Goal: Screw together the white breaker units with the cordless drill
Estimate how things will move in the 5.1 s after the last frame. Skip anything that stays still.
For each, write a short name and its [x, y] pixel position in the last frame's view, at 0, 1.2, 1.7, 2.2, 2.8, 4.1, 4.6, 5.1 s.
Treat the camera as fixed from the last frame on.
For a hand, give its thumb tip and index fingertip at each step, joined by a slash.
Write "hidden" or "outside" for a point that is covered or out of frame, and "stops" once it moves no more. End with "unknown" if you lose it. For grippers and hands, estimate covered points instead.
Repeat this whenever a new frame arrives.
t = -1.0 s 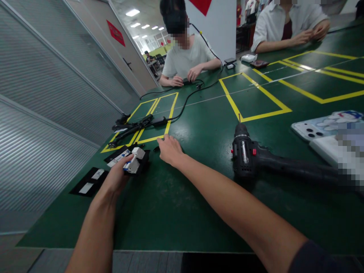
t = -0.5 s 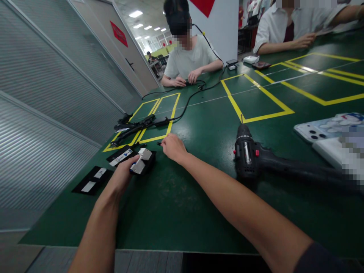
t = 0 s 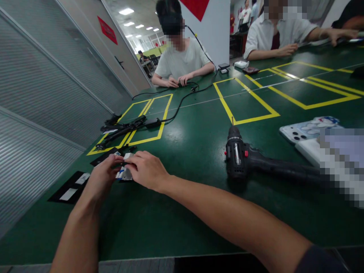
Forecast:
white breaker unit on black plate: [125, 168] [129, 165] [130, 162] [128, 164] [129, 165] [129, 166] [124, 164] [169, 144]
right hand: [126, 166]/[126, 161] [131, 164]/[128, 160] [133, 163]/[129, 157] [131, 165]/[128, 160] [132, 164]/[131, 159] [132, 161]/[136, 162] [127, 162]/[132, 158] [216, 175]/[211, 161]

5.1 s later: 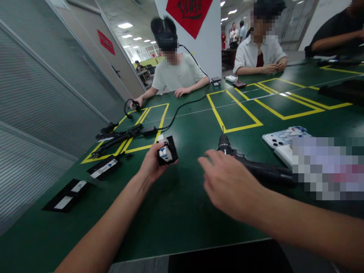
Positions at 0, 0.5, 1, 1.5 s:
white breaker unit on black plate: [167, 151] [192, 156] [195, 162] [197, 162]
black cordless drill: [242, 162] [240, 163] [292, 178] [288, 181]
left hand: [166, 145]/[171, 143] [195, 153]/[195, 150] [199, 162]/[196, 153] [203, 165]/[199, 150]
right hand: [207, 177]/[203, 165] [240, 173]/[229, 143] [295, 189]/[267, 192] [288, 194]/[267, 180]

